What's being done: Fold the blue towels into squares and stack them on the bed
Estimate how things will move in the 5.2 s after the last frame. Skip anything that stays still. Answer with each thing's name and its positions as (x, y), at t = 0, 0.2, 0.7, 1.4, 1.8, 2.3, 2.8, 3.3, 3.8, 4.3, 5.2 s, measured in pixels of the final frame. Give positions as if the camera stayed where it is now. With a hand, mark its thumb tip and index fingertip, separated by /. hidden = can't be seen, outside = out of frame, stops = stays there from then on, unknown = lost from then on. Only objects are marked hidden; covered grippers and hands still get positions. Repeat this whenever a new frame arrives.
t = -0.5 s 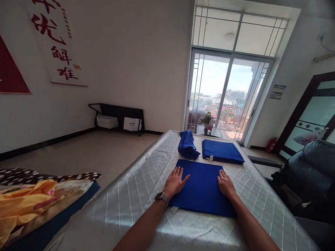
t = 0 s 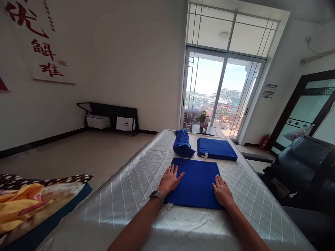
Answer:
left hand: (183, 173)/(176, 166) (190, 175)/(182, 167) (210, 188)/(206, 178) (179, 191)/(172, 178) (209, 198)/(204, 184) (201, 201)/(198, 187) (178, 199)/(169, 185) unknown
right hand: (213, 185)/(216, 178) (213, 185)/(216, 177) (214, 186)/(216, 178) (215, 190)/(216, 181) (215, 198)/(217, 187) (216, 198)/(218, 187) (215, 198)/(217, 187) (213, 186)/(215, 178) (212, 185)/(214, 177) (215, 188)/(214, 178) (212, 185)/(214, 177)

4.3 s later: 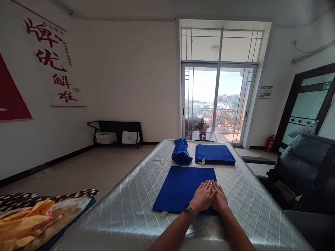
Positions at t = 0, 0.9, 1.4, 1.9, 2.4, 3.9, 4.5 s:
left hand: (216, 193)/(213, 184) (176, 185)/(171, 178) (174, 183)/(169, 178) (179, 184)/(175, 176) (211, 181)/(209, 174) (179, 175)/(173, 170) (212, 172)/(210, 168)
right hand: (211, 193)/(210, 183) (208, 190)/(211, 182) (207, 179)/(209, 174) (207, 180)/(210, 174) (209, 182)/(209, 174) (207, 173)/(209, 168) (208, 176)/(208, 169)

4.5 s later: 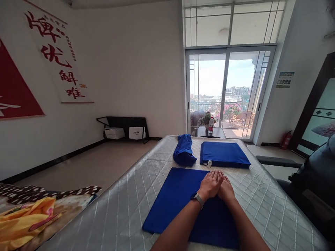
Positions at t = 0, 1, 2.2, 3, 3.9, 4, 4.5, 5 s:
left hand: (221, 179)/(218, 172) (180, 173)/(174, 168) (198, 187)/(196, 176) (179, 190)/(173, 179) (176, 189)/(171, 179) (182, 189)/(176, 179) (213, 203)/(208, 189) (170, 201)/(166, 188)
right hand: (216, 183)/(216, 173) (215, 180)/(218, 173) (215, 186)/(219, 178) (215, 187)/(219, 178) (216, 201)/(220, 189) stops

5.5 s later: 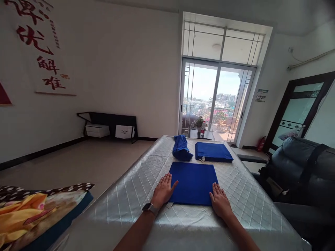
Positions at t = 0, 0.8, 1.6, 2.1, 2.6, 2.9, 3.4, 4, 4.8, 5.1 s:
left hand: (178, 183)/(172, 175) (196, 195)/(190, 185) (180, 199)/(173, 185) (181, 200)/(173, 185) (208, 185)/(202, 177) (208, 182)/(203, 175) (178, 180)/(170, 174) (178, 179)/(170, 174) (182, 180)/(174, 172) (210, 176)/(206, 170)
right hand: (211, 194)/(213, 185) (211, 195)/(213, 185) (211, 194)/(212, 185) (209, 183)/(212, 176) (210, 184)/(212, 176) (211, 184)/(212, 177) (210, 184)/(212, 176) (210, 177)/(211, 172) (207, 173)/(210, 168) (208, 174)/(210, 168)

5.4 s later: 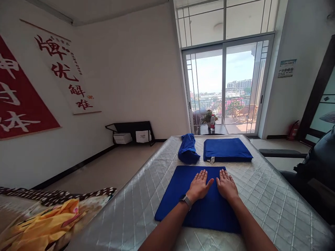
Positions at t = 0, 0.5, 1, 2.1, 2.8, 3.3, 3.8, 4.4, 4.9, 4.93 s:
left hand: (212, 180)/(207, 173) (185, 178)/(180, 171) (182, 176)/(177, 171) (187, 172)/(183, 166) (185, 171)/(180, 166) (185, 172)/(180, 166) (203, 181)/(200, 172) (194, 177)/(190, 171) (185, 177)/(180, 170) (185, 177)/(179, 170)

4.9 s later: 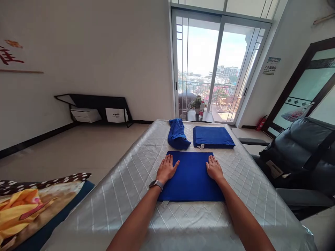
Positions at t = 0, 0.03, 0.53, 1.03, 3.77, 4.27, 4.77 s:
left hand: (179, 162)/(172, 156) (179, 162)/(172, 156) (178, 162)/(171, 156) (211, 159)/(208, 153) unknown

